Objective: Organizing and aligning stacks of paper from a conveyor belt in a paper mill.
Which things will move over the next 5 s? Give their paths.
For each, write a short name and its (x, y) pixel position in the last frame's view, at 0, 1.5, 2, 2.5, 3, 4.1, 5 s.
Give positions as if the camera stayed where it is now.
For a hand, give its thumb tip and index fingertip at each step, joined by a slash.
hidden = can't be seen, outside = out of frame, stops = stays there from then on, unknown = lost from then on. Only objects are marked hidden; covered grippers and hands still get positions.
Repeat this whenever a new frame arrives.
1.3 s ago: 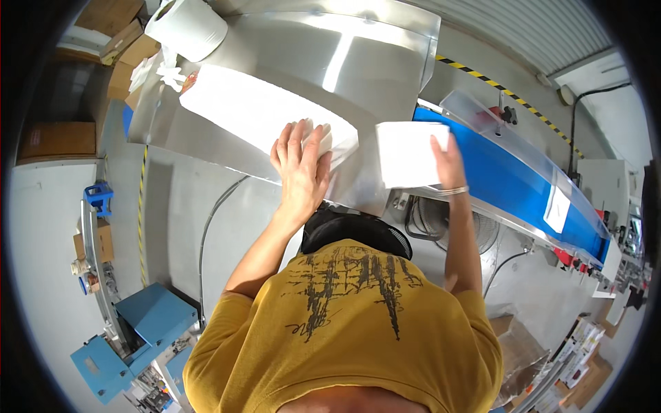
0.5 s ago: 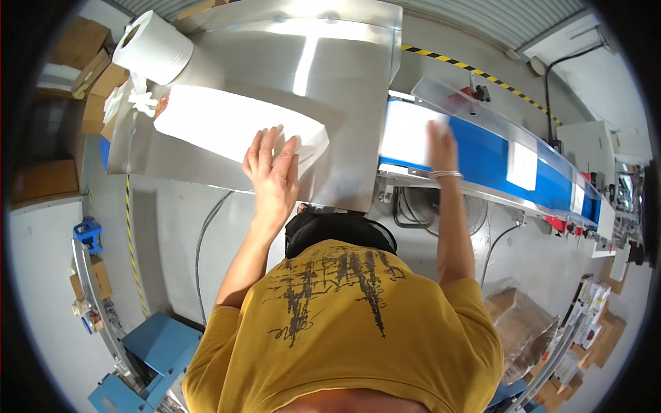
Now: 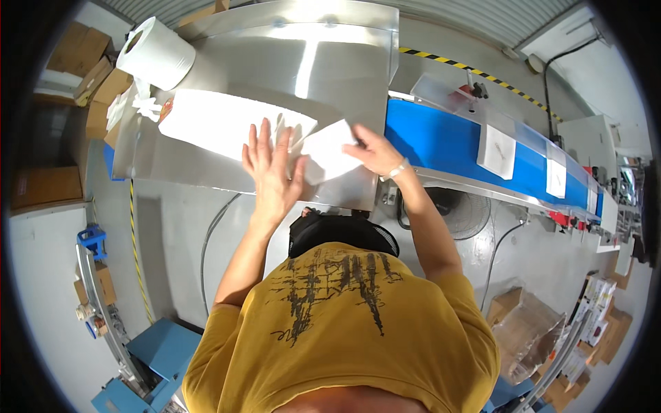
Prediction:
long white napkin stack: (233, 126) (227, 123) (223, 119) (227, 121) (226, 120) (213, 117) (213, 119)
folded white napkin bundle: (330, 151) (559, 170) (559, 170) (559, 170) (559, 170) hidden hidden
folded white napkin bundle: hidden (346, 134) (558, 164) stops
folded white napkin bundle: hidden hidden (248, 133) (359, 119) (569, 180) stops
folded white napkin bundle: hidden hidden hidden hidden hidden (256, 131) (503, 147)
left hand: (297, 159)/(300, 140) (274, 148)/(276, 129) (281, 156)/(289, 138) (262, 144)/(264, 126) (264, 147)/(271, 129) (256, 138)/(254, 121) (245, 135)/(242, 117)
right hand: (347, 148)/(352, 133) (382, 127)/(385, 122) (321, 148)/(322, 122) (391, 121)/(399, 121) (363, 125)/(373, 101) (315, 138)/(319, 122) (346, 125)/(351, 127)

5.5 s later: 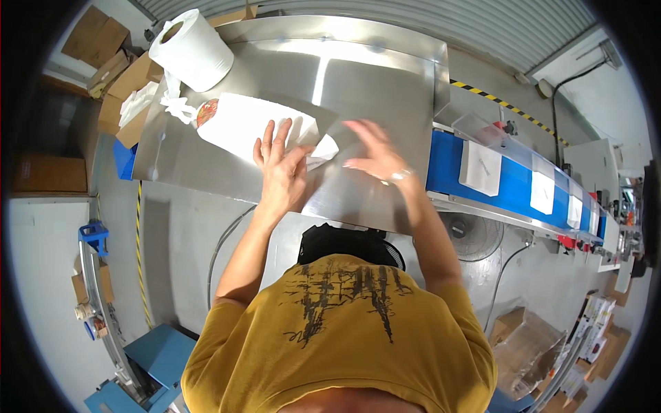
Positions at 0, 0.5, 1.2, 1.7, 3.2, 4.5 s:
long white napkin stack: (256, 126) (258, 129) (253, 127) (248, 124) (249, 123) (243, 116)
folded white napkin bundle: (322, 151) (439, 157) (512, 177) (512, 177) (512, 177) hidden
folded white napkin bundle: hidden hidden (384, 152) (488, 167) stops
folded white napkin bundle: hidden hidden hidden (308, 143) (531, 186) (531, 186)
folded white napkin bundle: hidden hidden hidden hidden (450, 154) (582, 206)
left hand: (300, 159)/(308, 147) (284, 149)/(287, 131) (274, 145)/(275, 126) (283, 151)/(291, 137) (265, 141)/(270, 124) (265, 137)/(268, 117)
right hand: (349, 161)/(350, 131) (450, 155)/(459, 151) (399, 146)/(405, 148) (329, 150)/(325, 120) (470, 149)/(490, 146) (299, 133)/(292, 113)

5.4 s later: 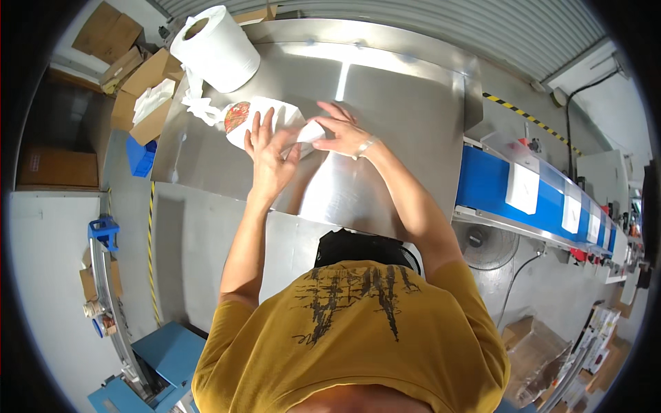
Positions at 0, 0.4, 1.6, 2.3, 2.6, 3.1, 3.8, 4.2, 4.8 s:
long white napkin stack: (264, 124) (270, 127) (303, 142) (417, 182) (409, 181) (410, 170) (403, 165) (396, 168) (466, 212)
folded white napkin bundle: (309, 133) (455, 163) (607, 236) (607, 236) (607, 236) (607, 236) hidden hidden hidden
folded white napkin bundle: hidden hidden (489, 177) (613, 235) (613, 235) (613, 235) (613, 235) (613, 235) hidden
folded white napkin bundle: hidden hidden hidden hidden (468, 193) (490, 177) (566, 209) stops
folded white napkin bundle: hidden hidden hidden hidden hidden hidden (419, 176) (491, 176) (605, 240)
left hand: (289, 146)/(292, 129) (266, 136)/(266, 118) (287, 142)/(275, 122) (391, 192)/(400, 169) (394, 192)/(404, 177) (382, 183)/(385, 161) (387, 186)/(392, 168) (369, 171)/(365, 151) (446, 192)/(452, 174)
right hand: (326, 142)/(320, 117) (465, 169)/(468, 157) (468, 162)/(471, 161) (445, 185)/(449, 162) (419, 182)/(418, 159) (486, 171)/(492, 165) (407, 181)/(404, 156) (507, 171)/(511, 171) (459, 199)/(457, 186)

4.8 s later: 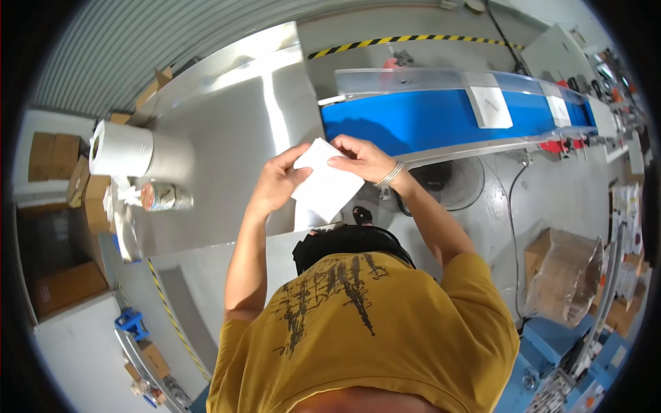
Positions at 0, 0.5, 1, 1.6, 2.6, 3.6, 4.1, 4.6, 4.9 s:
long white napkin stack: (327, 180) (445, 105) (512, 105) (512, 105) hidden hidden hidden hidden hidden
left hand: (311, 168)/(313, 147) (322, 167)/(316, 147) (317, 164)/(314, 153) (327, 157)/(325, 143) (371, 369)/(387, 366) (349, 410)/(354, 412) outside/(367, 412) outside outside
right hand: (331, 167)/(329, 154) (457, 95)/(459, 98) (477, 111)/(491, 103) (366, 241)/(371, 238) (307, 315)/(307, 311) (298, 346)/(297, 344) (337, 369)/(335, 365) outside/(377, 407) outside

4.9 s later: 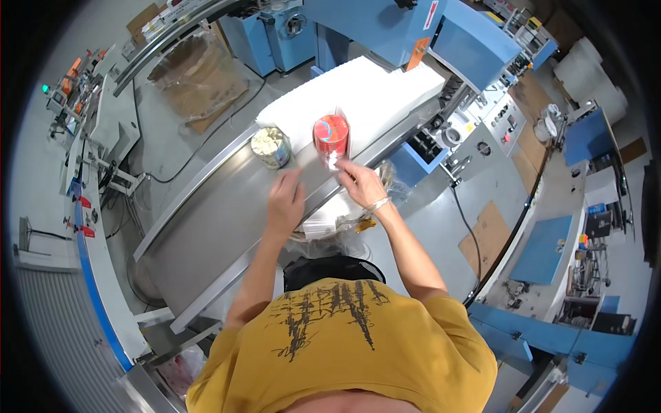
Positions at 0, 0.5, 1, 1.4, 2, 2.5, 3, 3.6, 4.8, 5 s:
red wrapped can: (332, 136) (326, 147) (333, 145) (333, 152) (333, 152) (333, 152) (333, 152) (333, 152) (295, 178) (305, 169)
gold-topped can: (271, 147) (271, 147) (271, 147) (269, 146) (252, 165) (243, 176) (246, 170) (264, 141) (257, 155) (257, 155)
long row of white napkins: (320, 95) (320, 95) (320, 95) (320, 95) (301, 107) (293, 112) (286, 119) (296, 112) stops
short row of white printed napkins: (396, 101) (396, 101) (396, 101) (396, 101) (396, 101) (396, 101) (396, 101) (391, 98) (377, 122) (377, 122)
left hand: (302, 183)/(301, 170) (339, 162)/(327, 145) (338, 176)/(325, 154) (282, 161)/(258, 145) (272, 174)/(248, 160) (263, 181)/(243, 172) (266, 174)/(246, 164) (279, 147)/(263, 137) (310, 190)/(290, 170) (321, 182)/(301, 162)
right hand: (337, 178)/(334, 169) (364, 158)/(358, 146) (365, 170)/(356, 156) (326, 195)/(319, 186) (294, 127)/(284, 120) (295, 131)/(284, 119) (298, 141)/(283, 122) (334, 119)/(332, 101) (360, 127)/(366, 106) (358, 129)/(366, 107)

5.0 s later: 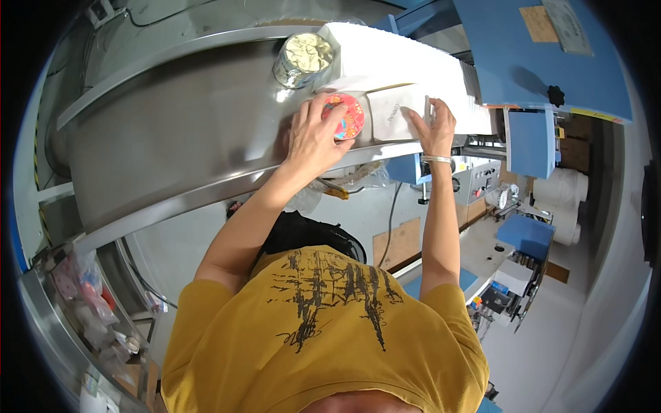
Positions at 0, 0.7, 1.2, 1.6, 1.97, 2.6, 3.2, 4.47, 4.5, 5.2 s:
red wrapped can: (342, 117) (310, 115) (304, 116) stops
short row of white printed napkins: (413, 112) (422, 118) (427, 122) (418, 122) (411, 123) (407, 125) stops
left hand: (347, 140)/(346, 107) (321, 139)/(313, 104) (347, 160)/(352, 135) (376, 127)/(365, 117) (367, 124)/(368, 115) (369, 110)/(369, 110) (354, 97)/(366, 107) (363, 114)/(365, 117) (361, 112)/(364, 115) (314, 146)/(308, 115)

